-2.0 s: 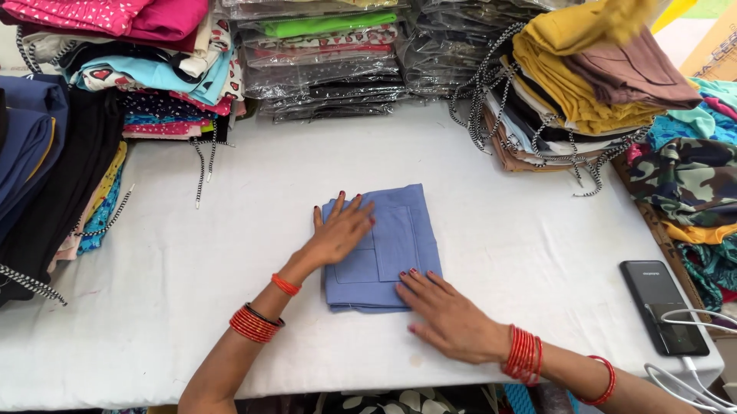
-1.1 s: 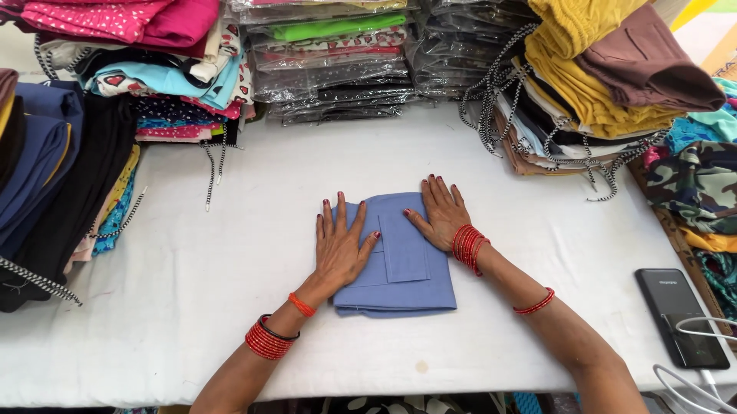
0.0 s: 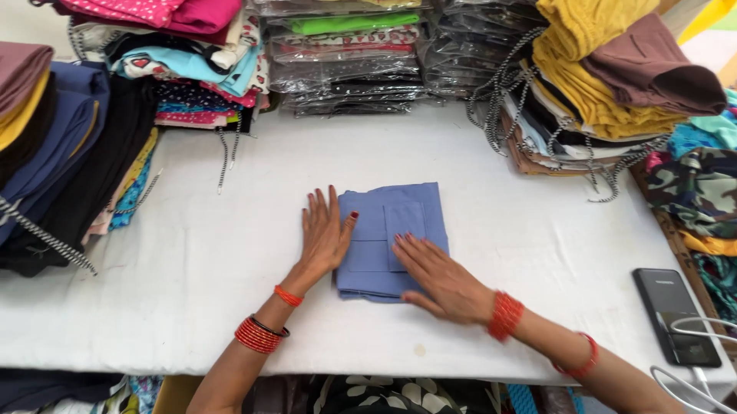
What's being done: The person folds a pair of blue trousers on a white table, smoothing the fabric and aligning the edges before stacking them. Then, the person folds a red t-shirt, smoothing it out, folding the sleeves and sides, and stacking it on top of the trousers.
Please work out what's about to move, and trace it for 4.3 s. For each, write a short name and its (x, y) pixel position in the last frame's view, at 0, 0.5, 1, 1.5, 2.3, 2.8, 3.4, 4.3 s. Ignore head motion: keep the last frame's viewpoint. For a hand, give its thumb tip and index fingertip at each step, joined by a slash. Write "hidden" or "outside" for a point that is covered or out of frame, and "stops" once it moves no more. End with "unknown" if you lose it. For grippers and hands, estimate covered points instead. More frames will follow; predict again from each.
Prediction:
light blue folded trousers: (391, 243) (391, 243) (391, 243) (399, 243) (371, 235) (190, 172) outside outside
left hand: (356, 214)/(328, 187) (364, 234)/(335, 204) (363, 237)/(328, 197) (372, 245)/(351, 202) (353, 225)/(352, 191) unknown
right hand: (403, 298)/(397, 247) (384, 352)/(356, 321) (456, 199)/(441, 196) (471, 182)/(456, 183) (469, 182)/(454, 183) (483, 176)/(469, 180) (482, 182)/(467, 187) (478, 191)/(464, 193)

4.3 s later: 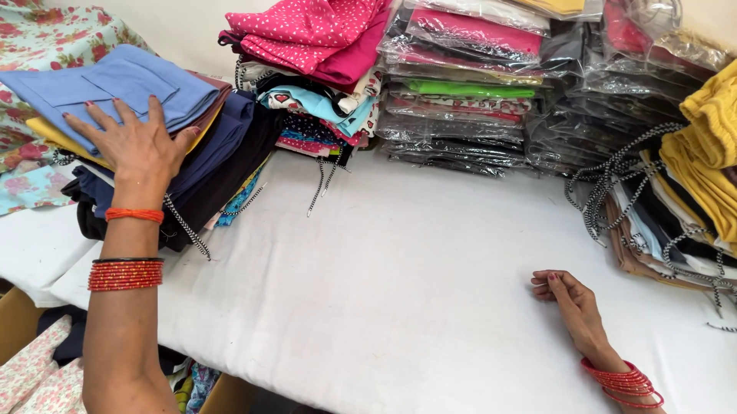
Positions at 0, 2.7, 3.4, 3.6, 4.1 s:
red t-shirt: hidden outside (508, 280) (499, 274) (473, 293)
left hand: (194, 129)/(152, 94) (483, 309)/(493, 291) (425, 240)/(434, 234) (393, 214)/(404, 202) (346, 193)/(353, 177)
right hand: (552, 278)/(536, 276) outside (568, 262)/(562, 238) (533, 355)/(529, 281) (596, 291)/(590, 271)

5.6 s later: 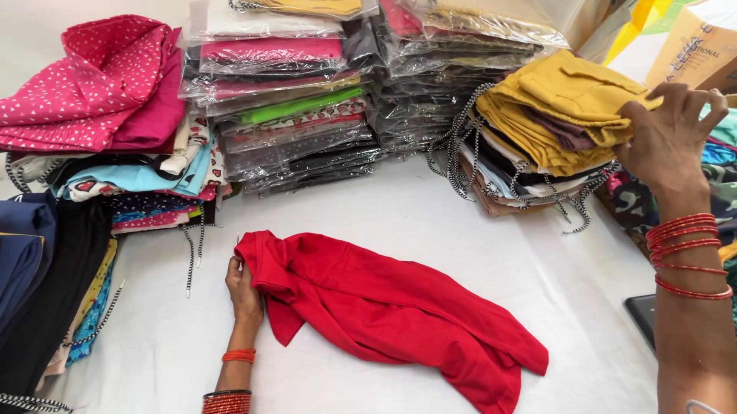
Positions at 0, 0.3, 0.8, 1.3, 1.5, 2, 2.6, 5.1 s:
red t-shirt: (391, 310) (391, 311) (396, 314) (394, 311) (395, 311) (392, 310) (382, 287) (404, 250)
mustard yellow folded trousers: (579, 92) (578, 91) (593, 100) (594, 87) (590, 88) (564, 90) (588, 122) (588, 122)
left hand: (251, 258)/(251, 251) (250, 257)/(249, 251) (253, 257)/(251, 250) (254, 255)/(253, 245) (254, 254)/(253, 246) (253, 255)/(252, 248) (236, 239)/(244, 235) (173, 196)/(171, 179)
right hand: (627, 147)/(631, 124) (661, 97)/(644, 88) (535, 82)/(555, 90) (510, 97)/(520, 87) (503, 78)/(529, 67) (568, 91)/(596, 77) (443, 220)/(442, 193) (513, 134)/(511, 129)

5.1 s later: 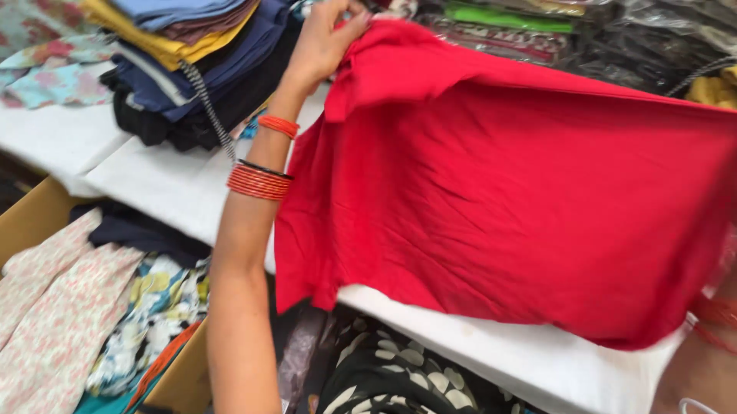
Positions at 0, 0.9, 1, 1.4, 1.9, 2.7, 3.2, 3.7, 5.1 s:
red t-shirt: (507, 190) (441, 211) (437, 206) (437, 199) (449, 205) (440, 247) (440, 247) (435, 237) (443, 229)
left hand: (366, 19)/(369, 6) (318, 229)/(307, 192) (313, 232)/(301, 193) (309, 225)/(286, 222) (265, 209)/(259, 185) (259, 268)/(268, 247) (377, 185)/(383, 146) (387, 85)/(383, 80) (339, 119)/(328, 114)
right hand: (702, 125)/(703, 119) (565, 304)/(583, 299) (556, 319)/(573, 303) (578, 287)/(574, 265) (669, 329)/(659, 321) (643, 339)/(644, 323) (500, 237)/(505, 205) (538, 173)/(546, 153) (540, 170)/(547, 153)

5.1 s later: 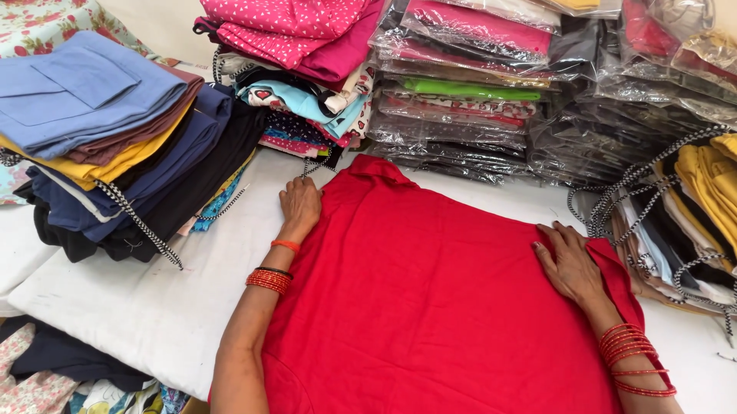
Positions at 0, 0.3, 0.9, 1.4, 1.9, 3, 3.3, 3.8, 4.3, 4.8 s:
red t-shirt: (438, 310) (436, 310) (435, 316) (441, 311) (438, 326) (438, 326) (446, 323) (442, 335) (452, 363) (438, 351)
left hand: (320, 191)/(309, 186) (309, 189)/(309, 184) (280, 279)/(255, 278) (250, 273)/(241, 273) (362, 340)/(369, 300) outside/(298, 375) outside/(267, 403) (261, 403)/(254, 392) (350, 257)/(343, 237) (372, 190)/(345, 178)
right hand: (536, 246)/(541, 226) (536, 245)/(541, 225) (541, 248)/(548, 229) (575, 290)/(587, 262) (475, 395)/(483, 344) outside outside outside outside/(572, 396) (553, 280)/(579, 254)

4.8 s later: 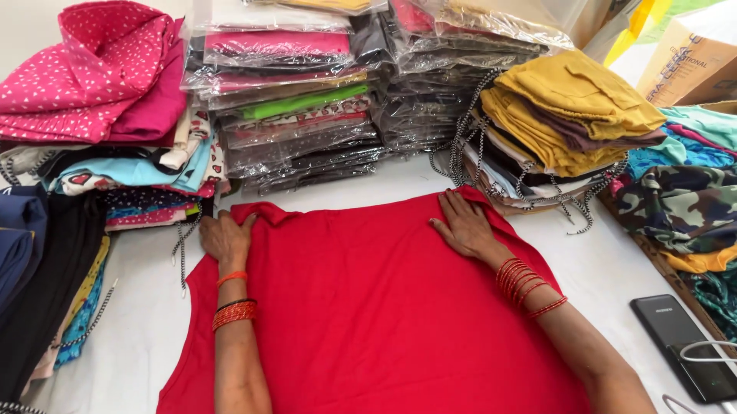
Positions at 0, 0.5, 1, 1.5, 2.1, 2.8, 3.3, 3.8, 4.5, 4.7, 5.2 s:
red t-shirt: (374, 328) (367, 321) (360, 298) (358, 308) (367, 303) stops
left hand: (256, 215)/(225, 216) (236, 210)/(221, 202) (188, 196)/(165, 193) (192, 220)/(188, 215) (301, 267)/(292, 238) (235, 240)/(215, 229) (199, 311)/(185, 278) outside/(356, 402) outside outside outside/(302, 412)
right hand: (433, 223)/(444, 195) (469, 196)/(468, 183) (461, 174)/(455, 162) (460, 171)/(455, 159) (412, 223)/(419, 199) (464, 264)/(459, 234) (563, 346)/(566, 301) (547, 324)/(555, 282) (575, 403)/(564, 384) (586, 391)/(571, 382) (547, 375)/(541, 346)

